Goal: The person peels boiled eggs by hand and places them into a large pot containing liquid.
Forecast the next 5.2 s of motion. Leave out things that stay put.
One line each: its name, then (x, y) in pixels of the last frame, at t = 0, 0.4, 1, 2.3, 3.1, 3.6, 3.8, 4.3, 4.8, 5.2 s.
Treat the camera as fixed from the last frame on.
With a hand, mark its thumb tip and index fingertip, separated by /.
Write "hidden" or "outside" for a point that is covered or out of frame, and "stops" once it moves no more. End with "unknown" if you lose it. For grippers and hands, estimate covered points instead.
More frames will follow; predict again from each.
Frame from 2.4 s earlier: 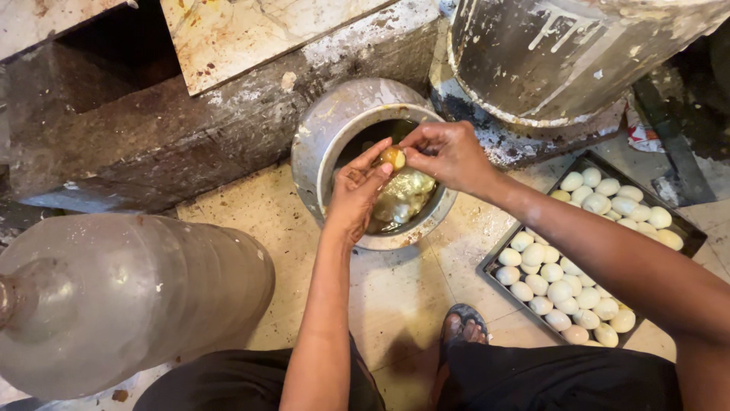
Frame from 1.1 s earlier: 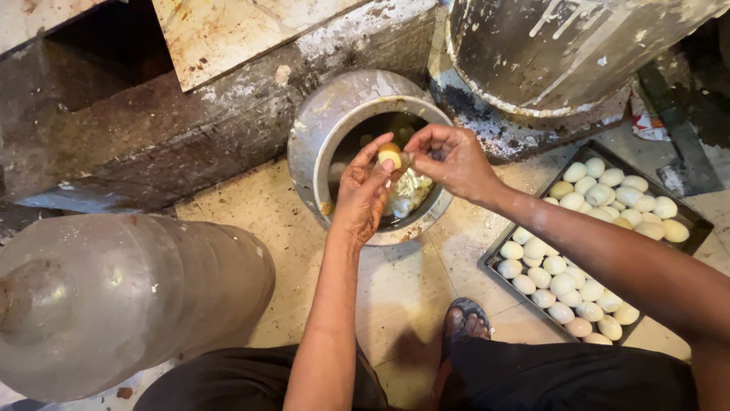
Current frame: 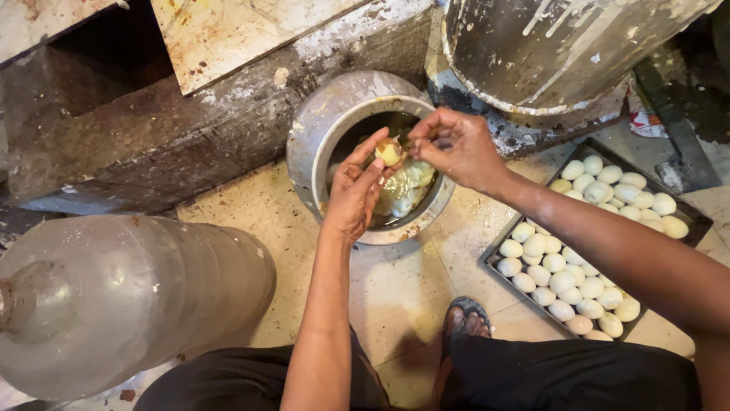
right hand: (416, 144)/(415, 136) (408, 153)/(404, 141) (422, 138)/(411, 139) (410, 161)/(404, 150) (411, 155)/(406, 148) (403, 162)/(405, 148) (411, 152)/(408, 146) (433, 124)/(423, 115) (403, 155)/(399, 146) (403, 163)/(399, 151)

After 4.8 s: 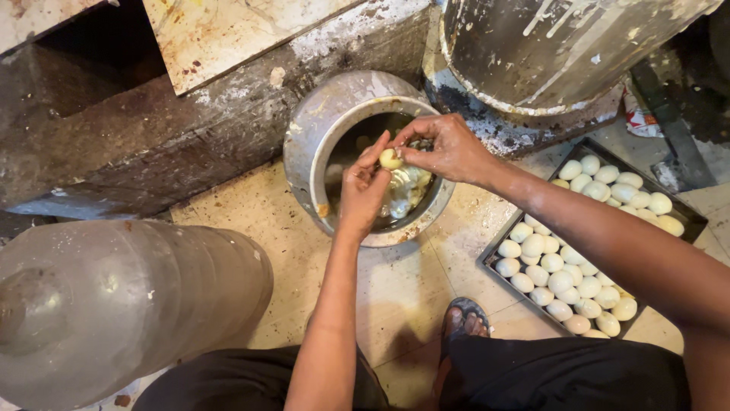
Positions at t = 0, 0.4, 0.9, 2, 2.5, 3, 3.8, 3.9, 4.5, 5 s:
small pale yellow boiled egg: (390, 159) (388, 157) (388, 157) (364, 158) (353, 162) (408, 152) hidden hidden hidden hidden
left hand: (389, 170)/(387, 135) (388, 167)/(384, 134) (387, 167)/(384, 135) (359, 161)/(361, 148) (354, 157)/(349, 149) (341, 147)/(357, 137) (350, 139)/(362, 141) (343, 143)/(364, 138) (331, 153)/(351, 142) (334, 162)/(349, 159)
right hand: (401, 154)/(396, 144) (400, 161)/(396, 149) (402, 160)/(401, 152) (410, 163)/(401, 144) (390, 179)/(410, 171) (395, 167)/(395, 142) (551, 191)/(565, 188) (525, 156)/(533, 154) (374, 181)/(365, 173) (369, 139)/(369, 143)

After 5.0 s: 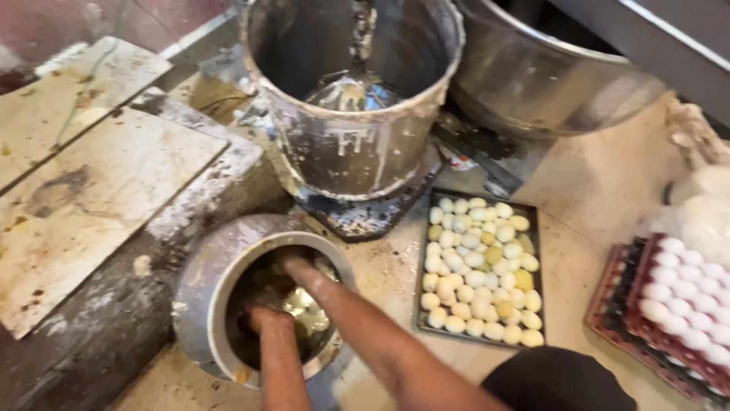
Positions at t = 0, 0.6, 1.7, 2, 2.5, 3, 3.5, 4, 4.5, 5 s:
left hand: (242, 305)/(256, 293) (253, 287)/(274, 273) (242, 296)/(267, 284) (246, 279)/(275, 271) (251, 273)/(277, 267) (272, 273)/(272, 269) (246, 281)/(256, 281) (248, 293)/(263, 290) (245, 287)/(269, 281) (259, 271)/(288, 272)
right hand: (266, 271)/(268, 273) (250, 295)/(254, 305) (246, 286)/(244, 293) (239, 296)/(251, 287) (247, 273)/(246, 291) (247, 282)/(239, 278) (253, 309)/(243, 302) (265, 269)/(261, 266) (244, 308)/(244, 304) (258, 278)/(275, 301)

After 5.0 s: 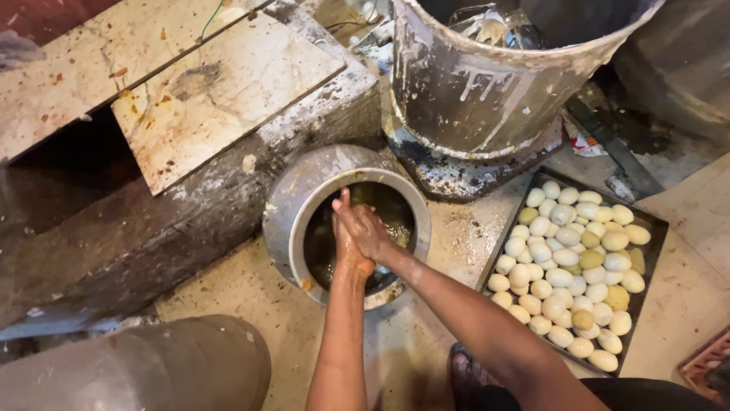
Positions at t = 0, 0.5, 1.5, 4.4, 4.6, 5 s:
left hand: (340, 199)/(365, 208) (355, 220)/(346, 210) (345, 209)/(328, 206) unknown
right hand: (340, 204)/(348, 231) (343, 193)/(335, 199) (336, 247)/(339, 237) (341, 259)/(355, 247) (349, 201)/(368, 193) unknown

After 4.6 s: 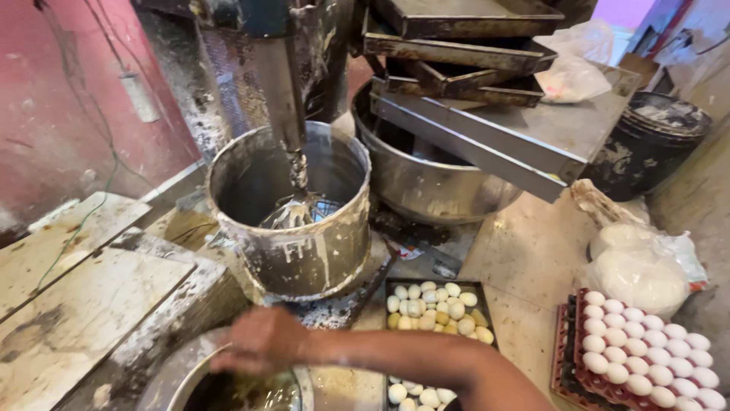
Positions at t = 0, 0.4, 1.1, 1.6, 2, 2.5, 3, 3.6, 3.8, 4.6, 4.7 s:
right hand: (220, 369)/(242, 352) (308, 234)/(388, 116) (288, 405)/(292, 399) (302, 391)/(300, 391) (291, 393)/(292, 390) outside/(299, 406) outside/(269, 410) outside outside (265, 391)/(255, 370) (267, 389)/(257, 369)

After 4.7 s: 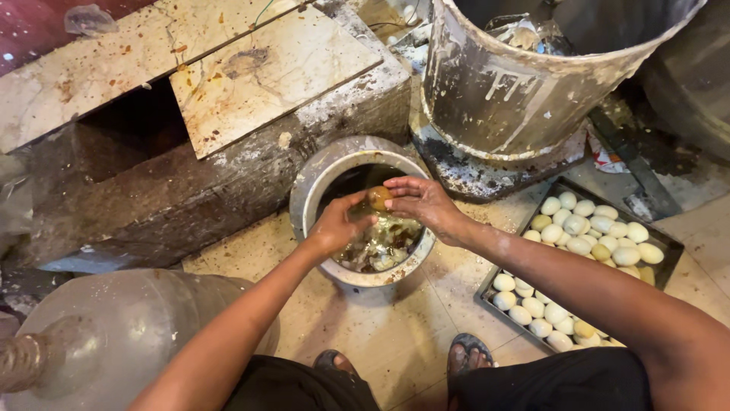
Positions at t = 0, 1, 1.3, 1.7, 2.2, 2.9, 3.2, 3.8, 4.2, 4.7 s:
brownish yellow boiled egg: (380, 199) (365, 193) (367, 191) (369, 194) (368, 186) (375, 187) (375, 184) (348, 170) (362, 179) (359, 177)
left hand: (372, 219)/(373, 193) (363, 196)/(370, 181) (365, 193)/(370, 181) (362, 194)/(369, 182) (358, 182)/(363, 176) (360, 184)/(369, 185) (349, 173)/(369, 177) (334, 158)/(353, 166) (350, 162)/(368, 174) (371, 175)/(382, 177)
right hand: (389, 206)/(385, 186) (398, 187)/(392, 184) (383, 202)/(381, 188) (385, 198)/(384, 191) (394, 190)/(388, 183) (387, 196)/(387, 178) (391, 191)/(388, 173) (398, 187)/(395, 183) (376, 186)/(374, 173) (387, 176)/(383, 172)

